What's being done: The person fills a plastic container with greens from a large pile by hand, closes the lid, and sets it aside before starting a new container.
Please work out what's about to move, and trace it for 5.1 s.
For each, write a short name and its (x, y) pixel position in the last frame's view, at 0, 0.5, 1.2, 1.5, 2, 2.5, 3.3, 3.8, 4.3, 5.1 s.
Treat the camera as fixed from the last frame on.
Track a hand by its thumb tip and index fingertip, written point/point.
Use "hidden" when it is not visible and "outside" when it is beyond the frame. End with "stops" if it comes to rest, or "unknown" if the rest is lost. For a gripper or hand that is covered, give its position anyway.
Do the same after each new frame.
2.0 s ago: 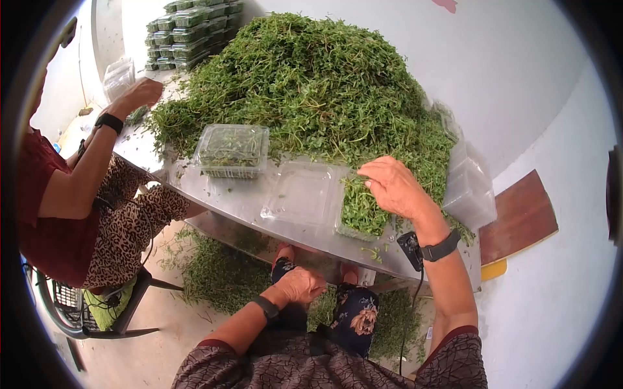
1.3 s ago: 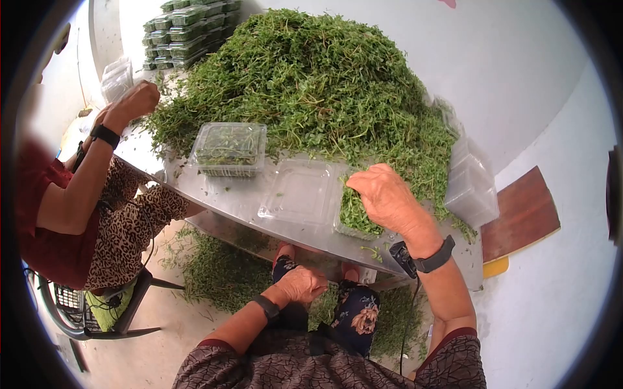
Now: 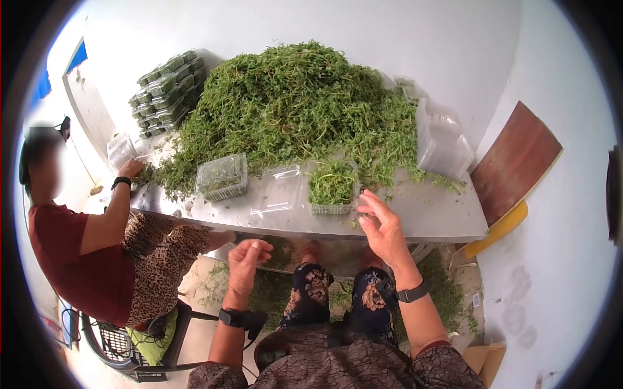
left hand: (257, 242)/(266, 245) (238, 225)/(235, 216) (255, 215)/(253, 199) (253, 212)/(255, 199) (301, 214)/(313, 183) (283, 192)/(269, 168) (302, 200)/(262, 169) (303, 203)/(264, 171) stops
right hand: (362, 219)/(363, 195) (360, 220)/(362, 195) (359, 224)/(358, 198) (360, 223)/(362, 197) (359, 223)/(366, 194) (357, 224)/(359, 199) (356, 186)/(359, 163) (341, 195)/(339, 176) (313, 165)/(313, 152) (312, 178)/(308, 166)

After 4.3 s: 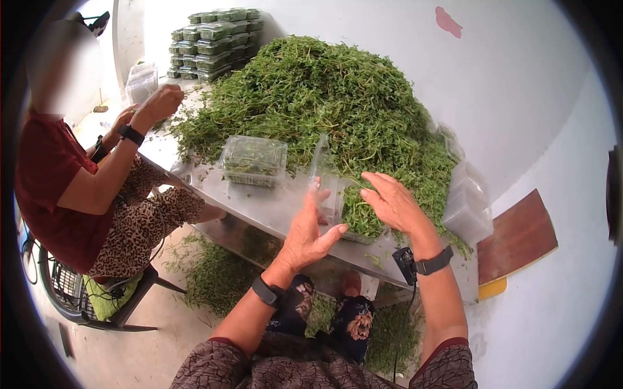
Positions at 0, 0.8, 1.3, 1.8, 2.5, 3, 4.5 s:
clear plastic clamshell container of greens: (349, 204) (347, 206) (350, 206) (348, 207) (359, 208) (370, 208) (357, 239)
left hand: (343, 229)/(313, 178) (341, 228)/(314, 178) (342, 230)/(315, 179) (342, 229)/(315, 179) (339, 229)/(316, 181) (347, 240)/(347, 202) (346, 206)/(345, 212)
right hand: (366, 191)/(366, 176) (359, 204)/(356, 189) (355, 182)/(348, 171) (359, 201)/(358, 192) (396, 212)/(398, 195) (391, 237)/(391, 219) (397, 248)/(392, 235)

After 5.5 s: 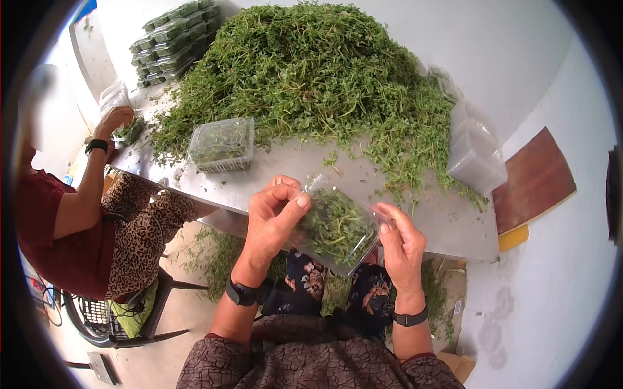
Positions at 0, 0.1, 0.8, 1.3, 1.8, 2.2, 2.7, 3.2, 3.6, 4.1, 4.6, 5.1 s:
clear plastic clamshell container of greens: (336, 226) (335, 227) (336, 245) (333, 269) (340, 287) (332, 291) (330, 297) (327, 299) (329, 300) (334, 298) (340, 296) (335, 299)
left hand: (308, 200)/(304, 208) (306, 203)/(302, 210) (303, 234)/(302, 223) (293, 278)/(290, 270) (295, 306)/(288, 290) (293, 303)/(280, 287) (287, 304)/(281, 289) (286, 304)/(283, 291) (288, 301)/(285, 295) (293, 303)/(288, 285) (298, 301)/(293, 285) (296, 307)/(289, 296)
right hand: (382, 224)/(380, 207) (382, 225)/(380, 210) (381, 243)/(382, 235) (376, 271)/(382, 257) (383, 292)/(394, 275) (380, 295)/(386, 282) (377, 300)/(380, 289) (375, 304)/(380, 294) (378, 302)/(381, 295) (381, 301)/(386, 296) (386, 305)/(390, 299) (388, 306)/(392, 298)

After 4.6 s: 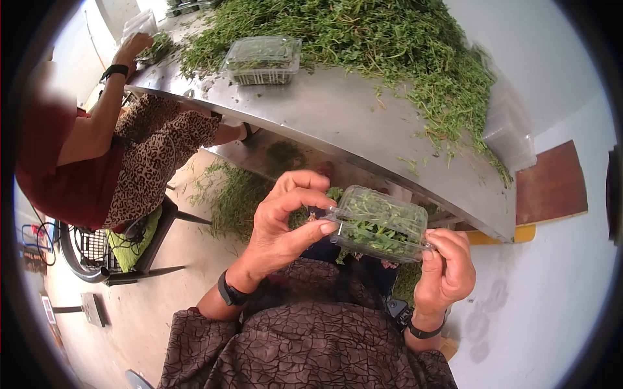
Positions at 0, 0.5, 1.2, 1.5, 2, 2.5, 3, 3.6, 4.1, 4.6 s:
clear plastic clamshell container of greens: (380, 226) (376, 227) (376, 236) (375, 238) (371, 240) (370, 240) (373, 237) stops
left hand: (331, 228)/(329, 206) (331, 232)/(325, 216) (328, 241)/(319, 231) (320, 242)/(322, 234) (324, 244)/(313, 235) (324, 236)/(322, 228) (326, 245)/(327, 230) (325, 242)/(329, 228) (327, 243)/(333, 232) (323, 238)/(333, 230)
right hand: (425, 245)/(431, 237) (427, 246)/(433, 237) (422, 250)/(429, 243) (420, 255)/(429, 249) (414, 255)/(422, 250) (415, 253)/(420, 249) (423, 252)/(428, 248) stops

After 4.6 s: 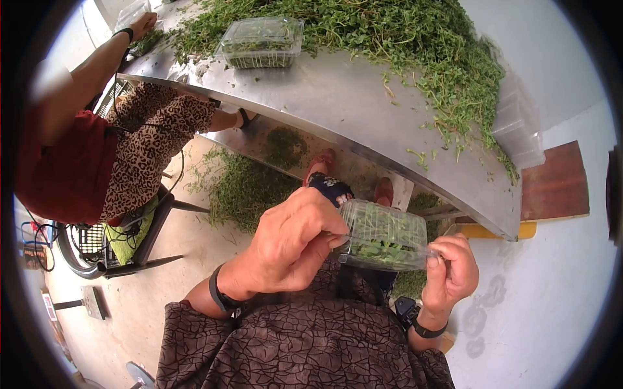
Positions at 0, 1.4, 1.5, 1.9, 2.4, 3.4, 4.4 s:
clear plastic clamshell container of greens: (384, 235) (365, 262) (365, 262) (366, 267) (373, 268) (394, 212) (360, 90)
left hand: (326, 237)/(338, 231) (339, 270)/(352, 260) (341, 270)/(352, 262) (342, 271)/(354, 265) (344, 271)/(356, 268) (355, 252)/(364, 195) (374, 121)/(342, 65)
right hand: (429, 253)/(435, 248) (379, 269)/(382, 264) (378, 270)/(383, 264) (380, 271)/(385, 267) (377, 276)/(385, 270) (455, 209)/(448, 210) (458, 171)/(460, 168)

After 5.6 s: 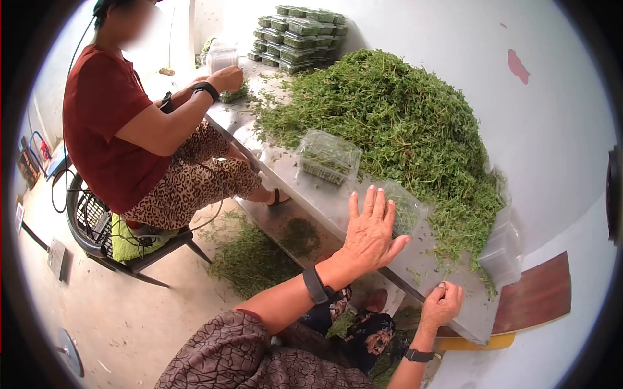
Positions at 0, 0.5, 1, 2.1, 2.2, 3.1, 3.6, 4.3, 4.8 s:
clear plastic clamshell container of greens: (397, 212) (397, 212) (397, 212) (397, 212) (397, 212) (397, 212) (397, 241) (409, 274) (395, 277)
left hand: (405, 239)/(390, 200) (404, 238)/(405, 209) (358, 201)/(352, 169) (406, 249)/(388, 200) (409, 250)/(389, 200) (390, 264)/(389, 200) (385, 270)/(394, 211) (414, 324)/(439, 250) (396, 262)/(399, 230)
right hand: (441, 288)/(444, 285) (441, 287)/(443, 284) (442, 288)/(443, 285) (442, 288)/(443, 284) (442, 288)/(443, 285) (442, 287)/(443, 285) (438, 262)/(441, 253) (442, 300)/(428, 275) (439, 307)/(429, 282)

